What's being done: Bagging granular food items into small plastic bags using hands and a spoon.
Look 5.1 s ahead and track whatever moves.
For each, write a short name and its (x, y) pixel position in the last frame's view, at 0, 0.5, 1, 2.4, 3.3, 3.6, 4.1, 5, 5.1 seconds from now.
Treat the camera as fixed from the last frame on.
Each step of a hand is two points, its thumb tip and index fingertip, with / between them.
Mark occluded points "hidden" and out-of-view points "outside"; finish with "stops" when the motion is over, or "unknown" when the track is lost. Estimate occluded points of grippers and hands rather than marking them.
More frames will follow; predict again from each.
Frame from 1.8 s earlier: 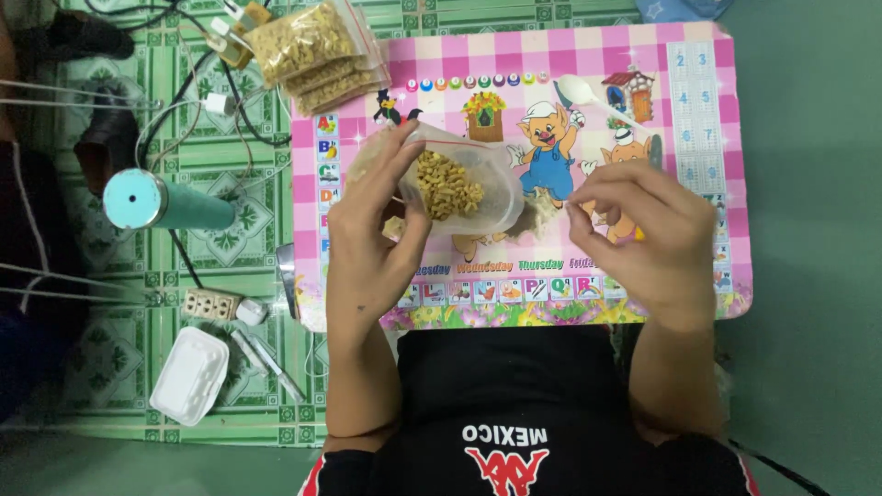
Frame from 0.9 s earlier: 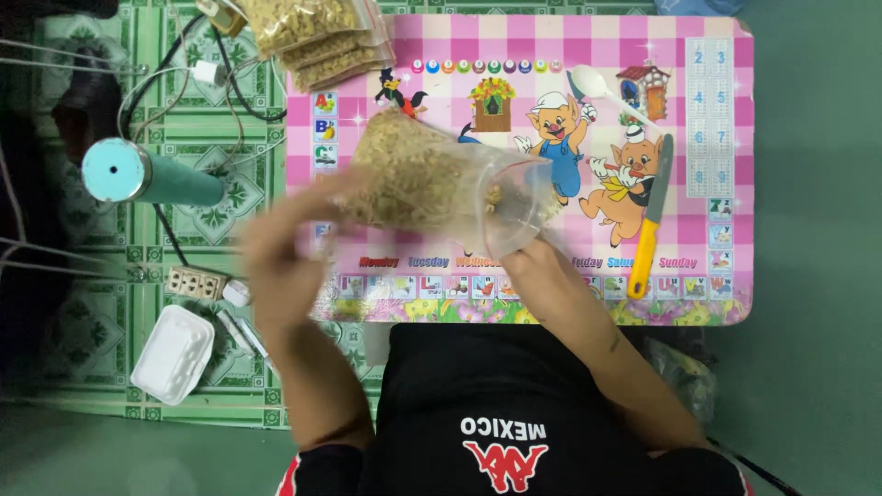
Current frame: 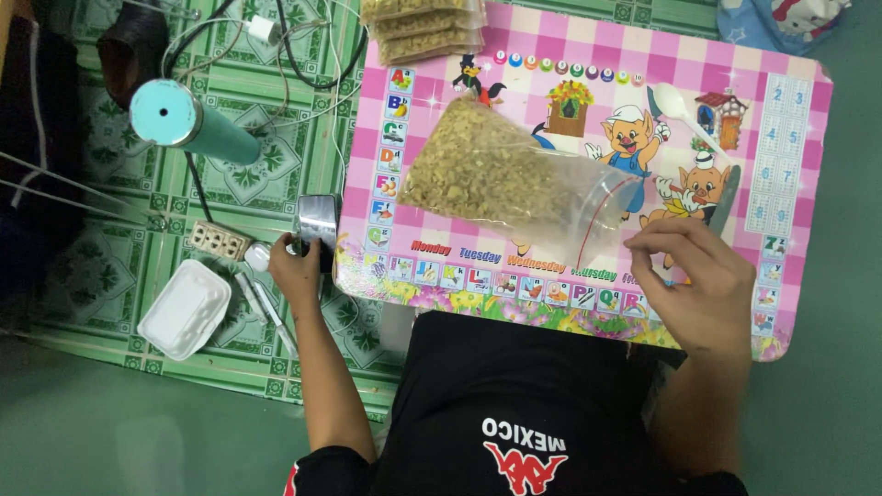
large clear zip bag: (507, 179) (507, 179) (507, 179) (532, 182) (604, 172) (589, 202) (615, 156) (641, 172) (641, 172)
left hand: (314, 240)/(290, 236) (299, 241)/(283, 240) (221, 211)/(224, 206) (576, 229)/(554, 161) (607, 267)/(580, 113) (603, 283)/(628, 147) (613, 250)/(617, 163) (480, 210)/(479, 228) (457, 225)/(474, 232)
right hand: (639, 242)/(632, 247) (627, 221)/(616, 227) (648, 210)/(638, 218) (624, 173)/(624, 211) (743, 158)/(711, 212) (604, 272)/(637, 159) (591, 235)/(640, 163) (707, 279)/(719, 303) (784, 286)/(751, 328)

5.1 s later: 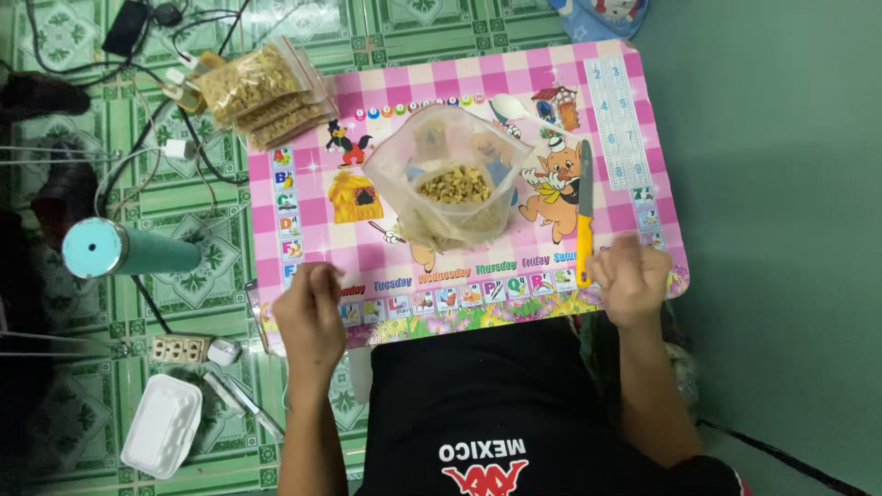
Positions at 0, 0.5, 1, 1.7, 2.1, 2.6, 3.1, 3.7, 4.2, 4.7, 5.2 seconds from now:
large clear zip bag: (449, 179) (449, 179) (449, 179) (448, 184) (448, 183) (506, 177) (569, 194) (543, 154) (509, 132) (497, 122) (470, 121)
left hand: (325, 270)/(343, 271) (491, 308)/(514, 286) (516, 316)/(511, 308) (396, 243)/(385, 215) (434, 260)/(416, 207) (544, 276)/(506, 219) (470, 259)/(429, 140) (499, 249)/(469, 130) (493, 230)/(464, 137) (481, 226)/(454, 149) (481, 225)/(450, 140)
right hand: (623, 234)/(615, 278) (596, 253)/(603, 220) (704, 261)/(675, 185) (456, 263)/(485, 167) (459, 252)/(482, 192) (577, 243)/(558, 205) (635, 216)/(617, 195) (536, 160)/(566, 87) (495, 152)/(528, 78) (482, 145)/(500, 51) (465, 145)/(480, 67)

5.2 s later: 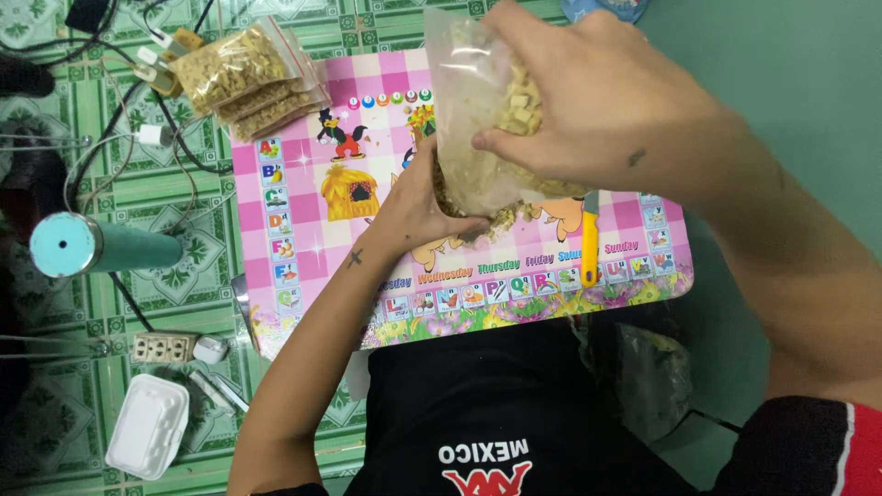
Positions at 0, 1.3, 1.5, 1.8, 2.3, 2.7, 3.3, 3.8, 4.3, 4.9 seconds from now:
large clear zip bag: (482, 117) (478, 135) (476, 131) (472, 125) (468, 117) (467, 115) (480, 113) (477, 97) (480, 109) (494, 119)
left hand: (488, 225)/(454, 134) (485, 212)/(454, 134) (482, 215)/(457, 142) (481, 217)/(452, 140) (479, 217)/(448, 138) (478, 218)/(448, 136) (469, 216)/(445, 138) (467, 224)/(437, 143) stops
right hand: (480, 146)/(497, 58) (520, 212)/(517, 55) (537, 188)/(529, 108) (546, 153)/(569, 131) (547, 89)/(561, 92) (555, 89)/(543, 68) (571, 160)/(587, 124) (553, 106)/(595, 19) (504, 108)/(506, 56) (505, 143)/(511, 110)

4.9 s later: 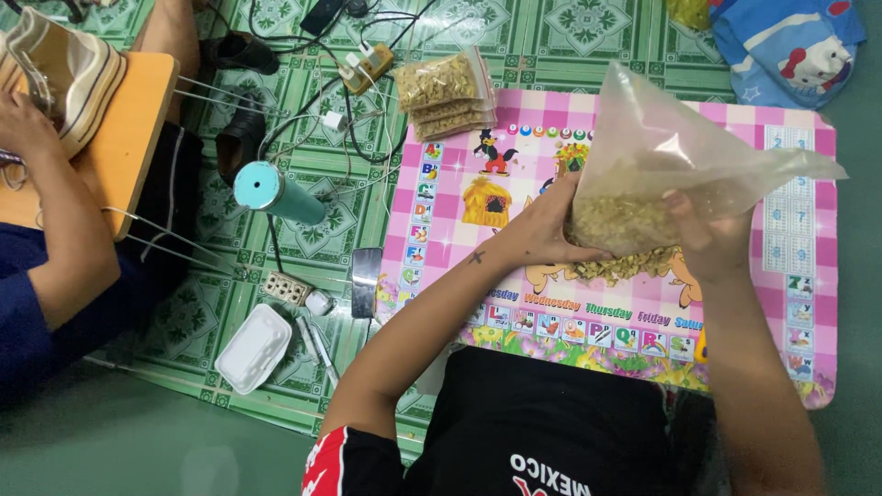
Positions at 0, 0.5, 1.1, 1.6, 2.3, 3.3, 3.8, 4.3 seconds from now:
large clear zip bag: (668, 165) (670, 173) (664, 177) (686, 166) (715, 149) (794, 161) (851, 174) (862, 164)
left hand: (604, 260)/(599, 172) (604, 261)/(600, 175) (608, 261)/(603, 167) (606, 260)/(601, 170) (610, 261)/(606, 164) (586, 185)/(602, 177) (602, 198)/(595, 192) (600, 174)/(592, 177)
right hand: (672, 190)/(688, 161) (686, 199)/(696, 181) (686, 208)/(710, 168) (714, 197)/(741, 154) (737, 188)/(752, 147) (867, 164)/(851, 167) outside outside

